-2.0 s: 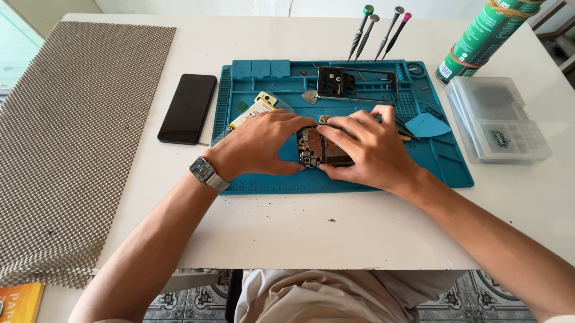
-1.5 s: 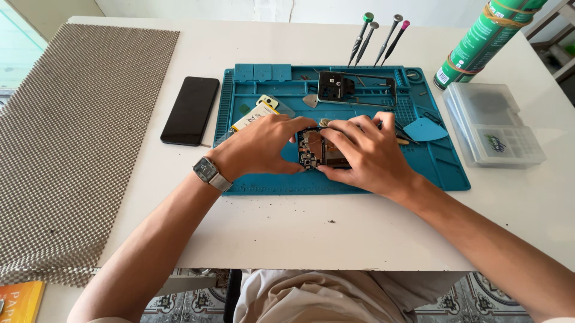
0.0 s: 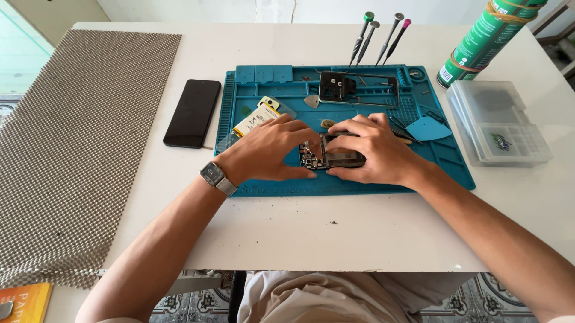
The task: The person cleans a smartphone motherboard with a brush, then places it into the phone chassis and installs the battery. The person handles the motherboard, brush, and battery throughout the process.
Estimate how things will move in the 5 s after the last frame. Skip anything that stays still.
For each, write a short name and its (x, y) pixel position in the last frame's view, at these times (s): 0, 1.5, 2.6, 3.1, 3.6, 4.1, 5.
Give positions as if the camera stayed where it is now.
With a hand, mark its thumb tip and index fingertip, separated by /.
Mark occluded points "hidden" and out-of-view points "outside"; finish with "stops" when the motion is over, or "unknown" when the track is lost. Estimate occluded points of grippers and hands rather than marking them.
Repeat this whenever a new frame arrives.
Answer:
white phone battery with yellow edges: (256, 121) (266, 122) (308, 123) (330, 156) (327, 157) (327, 154) (324, 145)
open smartphone chassis: (337, 151) (338, 152) (344, 152) (342, 151) (345, 161) stops
left hand: (313, 181)/(315, 153) (271, 141)/(259, 103) (298, 121)/(293, 124) (320, 154)/(315, 159) (319, 151)/(312, 155) (315, 152)/(311, 153) (308, 139)/(296, 140)
right hand: (331, 177)/(328, 154) (332, 161)/(334, 125) (360, 131)/(361, 122) (351, 133)/(360, 135) (360, 138)/(356, 133) (357, 138)/(358, 139) (355, 127)/(358, 129)

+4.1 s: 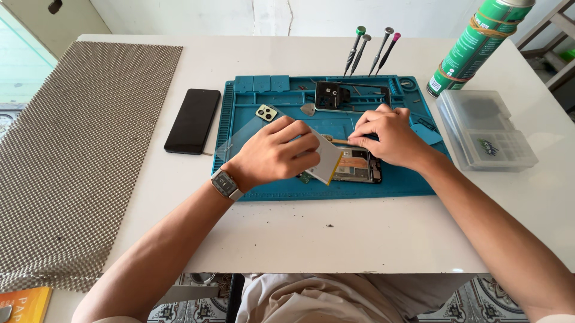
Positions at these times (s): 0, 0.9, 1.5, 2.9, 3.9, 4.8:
white phone battery with yellow edges: (322, 158) (317, 149) (311, 147) (318, 155) (315, 127) (351, 167)
wooden toothbrush: (356, 144) (350, 136) (341, 149) (362, 152) (349, 129) (366, 119)
left hand: (311, 157)/(306, 158) (304, 145)/(292, 146) (301, 146)/(293, 143) (320, 145)/(310, 150) (299, 118)/(296, 116) (324, 163)/(325, 160)
right hand: (352, 145)/(353, 145) (349, 134)/(352, 135) (334, 150)/(340, 149) (342, 148)/(344, 146) (342, 132)/(345, 136) (351, 144)/(366, 136)

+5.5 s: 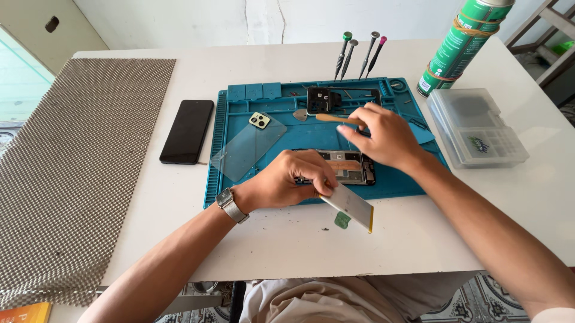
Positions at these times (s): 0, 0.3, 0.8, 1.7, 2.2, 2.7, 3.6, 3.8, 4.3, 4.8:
white phone battery with yellow edges: (347, 205) (340, 167) (340, 150) (346, 144) (338, 158) (337, 159) (339, 161) (340, 163) (338, 164) (335, 163)
left hand: (327, 196)/(325, 195) (313, 163)/(317, 160) (322, 178)/(308, 149) (323, 190)/(319, 148) (321, 192)/(319, 148) (323, 189)/(311, 146) (334, 200)/(312, 190) (332, 199)/(311, 191) (303, 176)/(298, 167) (305, 186)/(301, 172)
right hand: (341, 132)/(353, 127) (350, 132)/(341, 131) (343, 157)/(349, 154) (350, 146)/(358, 145) (349, 166)/(341, 157) (343, 176)/(337, 159) (345, 184)/(337, 157) (347, 188)/(337, 158) (347, 190)/(337, 164) (344, 176)/(345, 170)

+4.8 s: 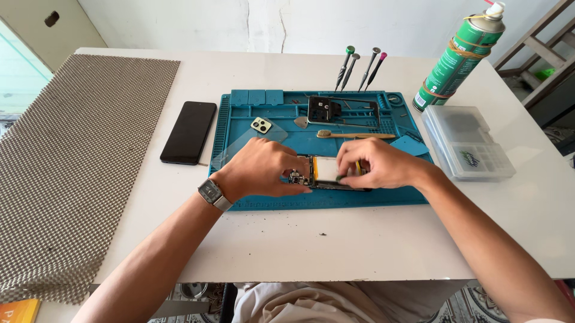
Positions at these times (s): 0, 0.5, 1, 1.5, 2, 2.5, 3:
white phone battery with yellow edges: (335, 170) (342, 159) (341, 170) stops
left hand: (306, 192)/(302, 178) (317, 198)/(312, 179) (324, 193)/(319, 187) (326, 193)/(320, 183) (326, 189)/(317, 185) (329, 183)/(330, 153) (327, 186)/(330, 157)
right hand: (343, 184)/(344, 178) (345, 143)/(348, 139) (340, 155)/(331, 152) (338, 163)/(333, 156) (340, 172)/(334, 158) (347, 162)/(346, 160) (347, 147)/(340, 157)

